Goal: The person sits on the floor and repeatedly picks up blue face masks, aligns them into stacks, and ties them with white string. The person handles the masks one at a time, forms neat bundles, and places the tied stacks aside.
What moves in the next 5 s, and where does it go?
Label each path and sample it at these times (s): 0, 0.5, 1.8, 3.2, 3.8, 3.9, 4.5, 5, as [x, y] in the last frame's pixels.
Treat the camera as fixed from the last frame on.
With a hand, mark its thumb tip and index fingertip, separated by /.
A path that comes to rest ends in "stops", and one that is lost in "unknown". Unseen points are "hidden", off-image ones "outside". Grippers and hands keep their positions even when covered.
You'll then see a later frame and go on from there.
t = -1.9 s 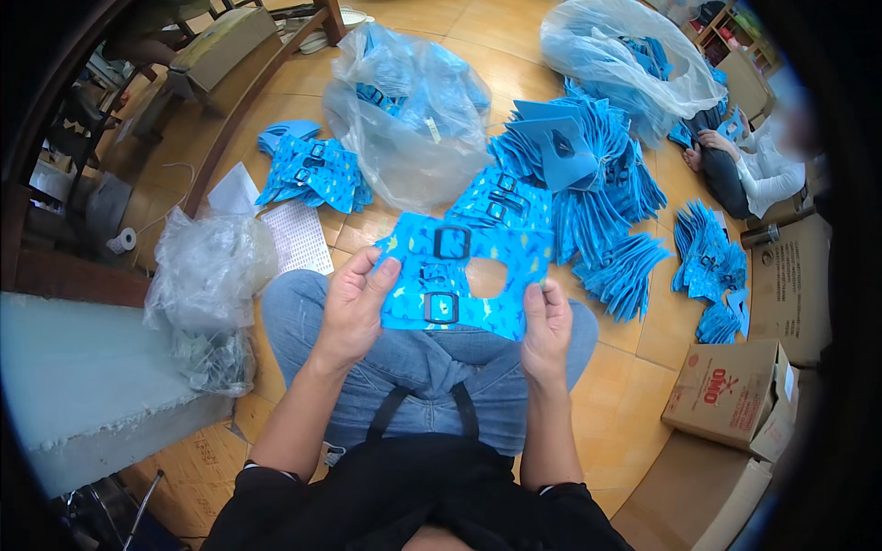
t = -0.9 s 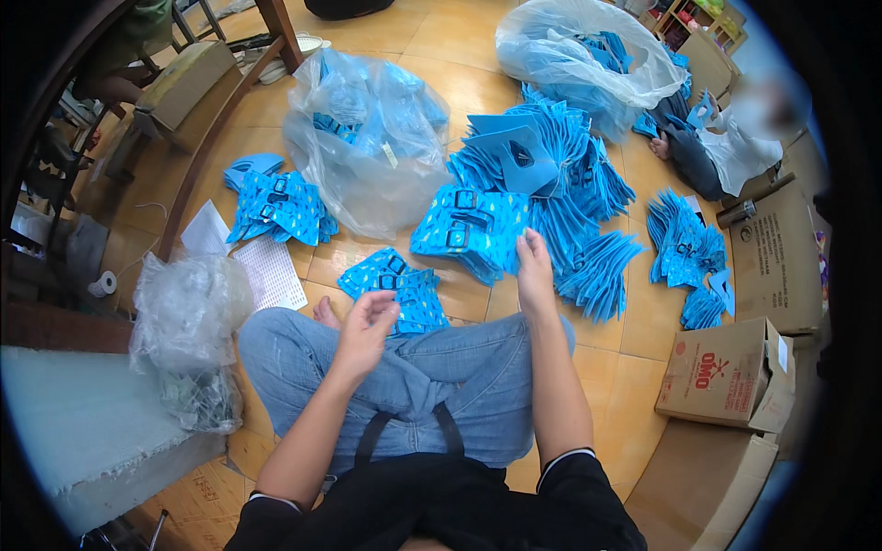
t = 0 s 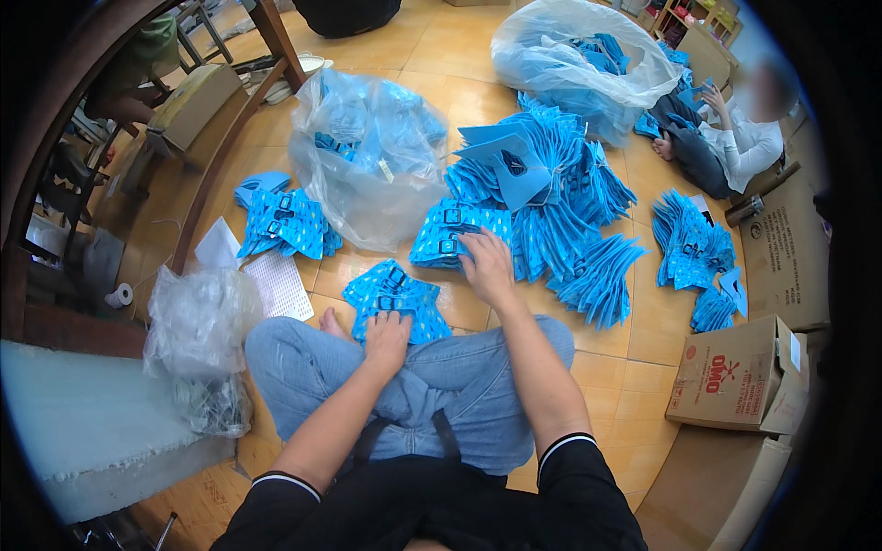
blue patterned piece with two buckles: [462, 230] [462, 229] [426, 237] stops
blue patterned piece with two buckles: [400, 309] [403, 311] [422, 297] [419, 300] [423, 296] [422, 296] [414, 277] [465, 264]
left hand: [400, 333]/[407, 321] [403, 345]/[402, 323] [359, 290]/[373, 291] [353, 302]/[350, 281] [349, 341]/[353, 306] [348, 337]/[353, 305] [318, 298]/[339, 287] [364, 308]/[367, 292]
right hand: [461, 259]/[462, 237] [463, 254]/[468, 233] [478, 296]/[470, 292] [497, 301]/[495, 284] [515, 304]/[511, 275] [515, 304]/[506, 278] [518, 308]/[492, 277] [524, 281]/[523, 249]

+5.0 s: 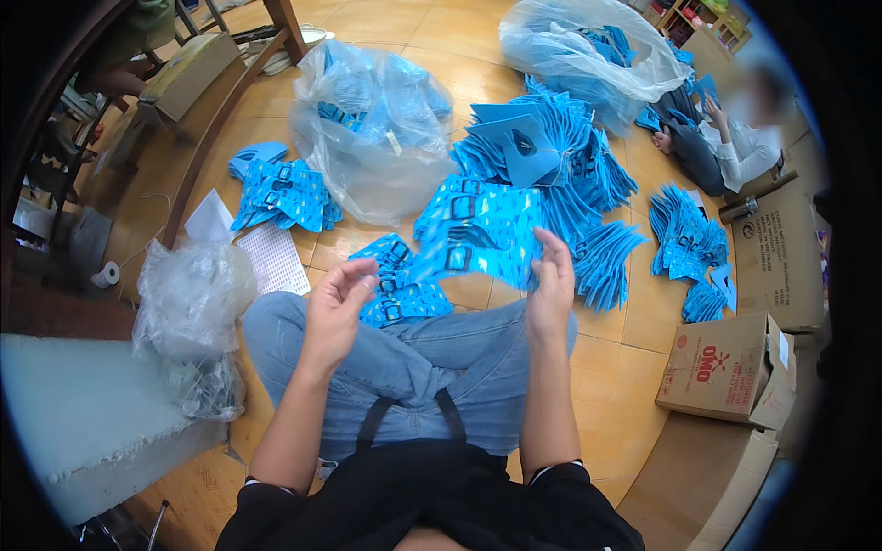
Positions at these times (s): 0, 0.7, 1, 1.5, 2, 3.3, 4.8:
blue patterned piece with two buckles: [478, 240] [472, 205] stops
blue patterned piece with two buckles: [405, 298] [402, 285] [412, 277] [436, 288] [430, 300] [426, 262] [454, 257]
left hand: [373, 283]/[375, 266] [400, 315]/[407, 303] [406, 307]/[413, 290] [372, 277]/[367, 259] [376, 295]/[376, 285] [361, 294]/[368, 271] [385, 284]/[385, 270]
right hand: [534, 260]/[534, 229] [515, 230]/[518, 221] [479, 248]/[480, 238] [487, 303]/[478, 285] [484, 301]/[489, 284] [515, 303]/[500, 270] [511, 271]/[503, 253]

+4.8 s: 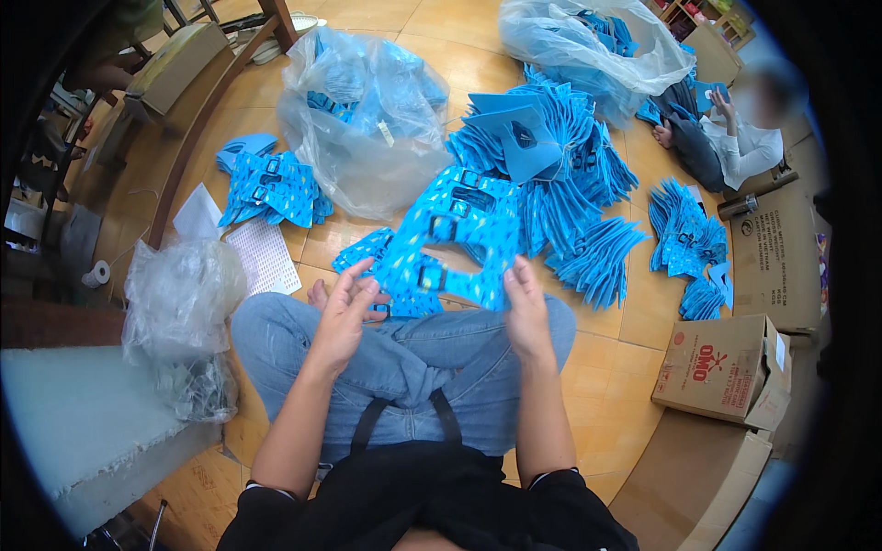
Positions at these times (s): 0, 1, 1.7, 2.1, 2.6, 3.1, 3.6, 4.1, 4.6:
blue patterned piece with two buckles: [449, 256] [460, 199] stops
blue patterned piece with two buckles: [407, 302] [427, 282] [430, 305] [433, 305] [429, 280] [425, 272] [426, 305] [417, 310] [427, 318]
left hand: [377, 284]/[377, 268] [408, 322]/[414, 295] [361, 296]/[361, 279] [364, 297]/[365, 279] [364, 302]/[368, 278] [352, 303]/[367, 280] [368, 300]/[350, 268] [405, 322]/[398, 288] [412, 336]/[418, 301]
right hand: [509, 270]/[500, 250] [461, 292]/[457, 273] [490, 306]/[490, 289] [492, 307]/[492, 290] [510, 295]/[501, 276] [508, 298]/[518, 262] [468, 335]/[475, 323] [425, 377]/[432, 348] [415, 373]/[430, 317]

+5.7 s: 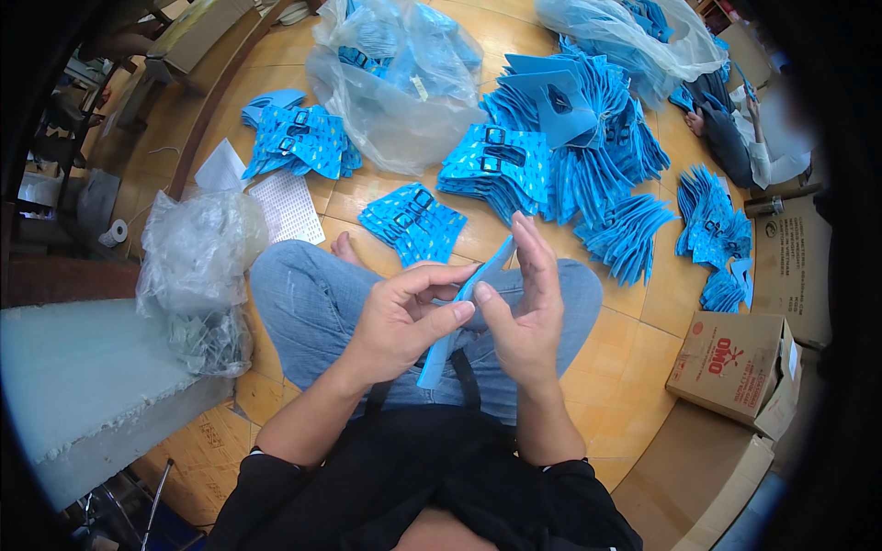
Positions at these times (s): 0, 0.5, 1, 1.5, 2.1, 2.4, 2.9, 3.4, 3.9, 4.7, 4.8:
blue patterned piece with two buckles: [466, 300] [462, 310] [464, 316] [456, 291] [511, 167] [494, 152] [493, 149] [500, 155] stops
blue patterned piece with two buckles: [418, 223] [418, 223] [418, 223] [418, 223] [418, 223] [418, 223] [422, 223] [417, 224] [405, 235] [454, 274] [458, 273]
left hand: [460, 301]/[476, 273] [459, 303]/[476, 278] [460, 312]/[479, 286] [440, 283]/[449, 251] [422, 221]/[414, 204] [417, 222]/[397, 190] [404, 222]/[397, 200] [389, 224]/[364, 208] [377, 245]/[371, 237] [398, 259]/[391, 239] [399, 259]/[393, 240]
right hand: [479, 289]/[511, 227] [482, 302]/[511, 230] [477, 300]/[510, 231] [472, 297]/[512, 226] [549, 185]/[553, 172] [571, 198]/[585, 189] [510, 184]/[517, 163] [514, 189]/[523, 172] [468, 265]/[468, 247] [533, 271]/[533, 256] [534, 270]/[534, 253]

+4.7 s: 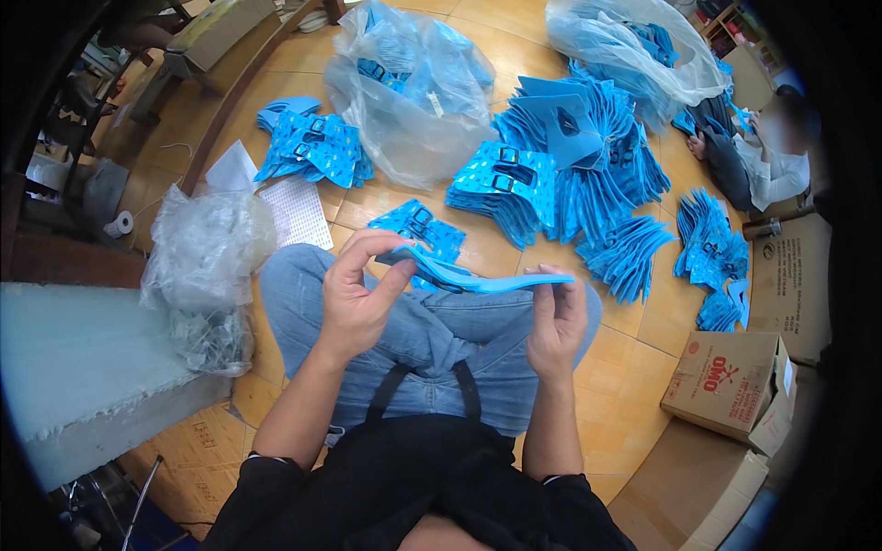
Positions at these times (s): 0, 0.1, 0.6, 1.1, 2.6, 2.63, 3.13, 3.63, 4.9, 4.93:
blue patterned piece with two buckles: [471, 278] [475, 277] [478, 237] [478, 225] [515, 180] [514, 174] [507, 169] stops
blue patterned piece with two buckles: [420, 231] [420, 231] [420, 231] [420, 231] [420, 231] [420, 231] [427, 241] [423, 244] [457, 270] [456, 271]
left hand: [412, 266]/[406, 246] [413, 266]/[408, 247] [389, 255]/[415, 231] [370, 246]/[400, 231] [454, 189]/[455, 176] [459, 182]/[460, 170] [417, 223]/[403, 202] [404, 233]/[404, 216] [400, 264]/[402, 239] [398, 264]/[401, 239]
right hand: [538, 284]/[539, 269] [539, 283]/[540, 267] [566, 272]/[536, 250] [566, 289]/[539, 249] [573, 195]/[559, 199] [574, 190]/[561, 194] [540, 215]/[540, 208] [519, 223]/[519, 220] [524, 285]/[524, 267] [524, 285]/[524, 267]

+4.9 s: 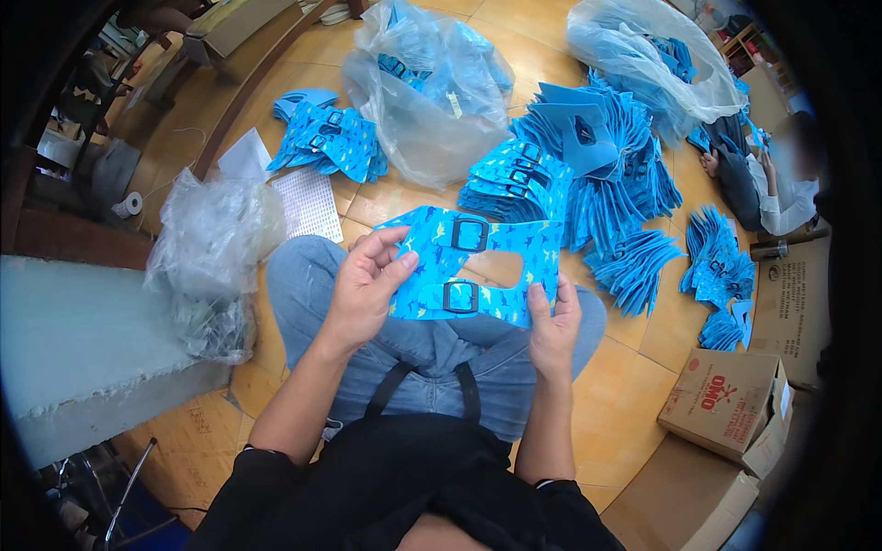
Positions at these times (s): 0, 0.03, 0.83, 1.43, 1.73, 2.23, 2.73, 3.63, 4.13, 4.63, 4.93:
blue patterned piece with two buckles: [471, 266] [471, 266] [480, 260] [482, 270] [486, 273] [476, 251] [544, 170] [528, 166] stops
blue patterned piece with two buckles: hidden hidden hidden [441, 228] [441, 228] [441, 228] [441, 228] [457, 222] [496, 239] [492, 217] [493, 215]
left hand: [412, 257]/[415, 232] [410, 257]/[414, 232] [417, 249]/[419, 219] [414, 250]/[415, 235] [409, 251]/[411, 234] [409, 219]/[413, 209] [491, 163]/[480, 143] [422, 218]/[421, 183] [435, 237]/[438, 206] [386, 214]/[429, 216] [386, 212]/[430, 215]
right hand: [534, 286]/[535, 268] [534, 286]/[535, 268] [545, 280]/[547, 258] [541, 285]/[544, 272] [542, 285]/[543, 274] [552, 264]/[539, 267] [594, 203]/[582, 196] [535, 237]/[539, 228] [554, 261]/[543, 242] [586, 275]/[554, 252] [589, 274]/[553, 254]

